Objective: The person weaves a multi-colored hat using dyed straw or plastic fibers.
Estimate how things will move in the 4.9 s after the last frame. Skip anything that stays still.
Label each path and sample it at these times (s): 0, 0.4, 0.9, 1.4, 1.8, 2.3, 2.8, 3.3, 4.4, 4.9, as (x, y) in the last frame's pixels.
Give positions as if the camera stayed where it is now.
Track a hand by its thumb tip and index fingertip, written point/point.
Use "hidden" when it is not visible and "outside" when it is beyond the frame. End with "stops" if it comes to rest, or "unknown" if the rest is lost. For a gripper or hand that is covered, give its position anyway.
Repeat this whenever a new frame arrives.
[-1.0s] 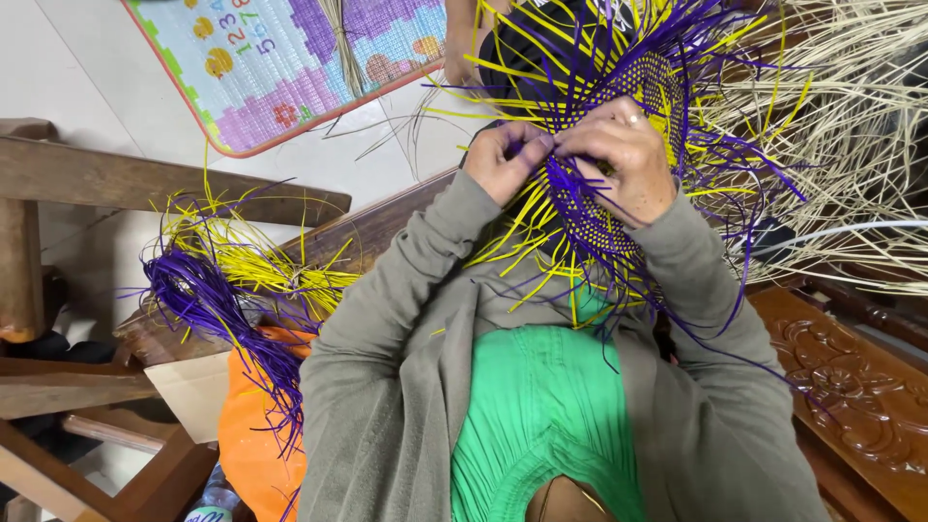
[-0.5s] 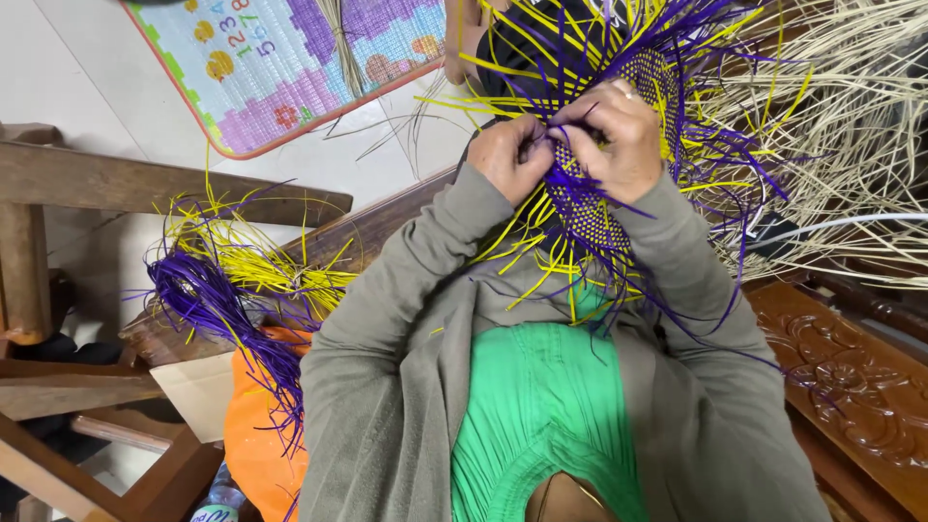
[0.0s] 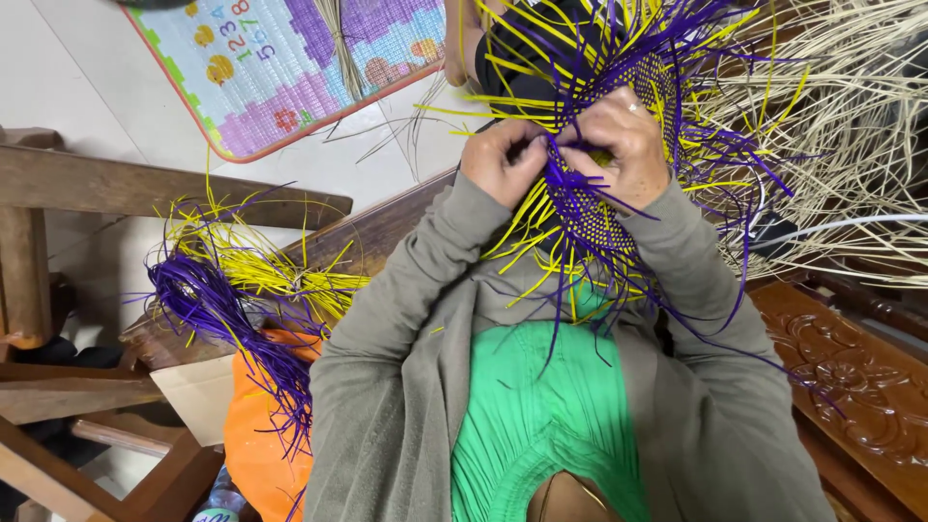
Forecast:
left hand: (543, 143)/(542, 135) (548, 144)/(541, 149) (552, 142)/(550, 129) (557, 147)/(550, 146) (555, 137)/(551, 146) (555, 147)/(553, 142) (552, 145)/(543, 128) (551, 138)/(552, 122) (533, 151)/(530, 152) (542, 148)/(539, 145)
right hand: (561, 153)/(568, 139) (573, 148)/(571, 135) (569, 128)/(573, 112) (568, 121)/(577, 115) (586, 178)/(581, 166) (698, 221)/(681, 237) (570, 150)/(566, 129) (572, 147)/(579, 138) (566, 160)/(571, 129) (554, 139)/(568, 124)

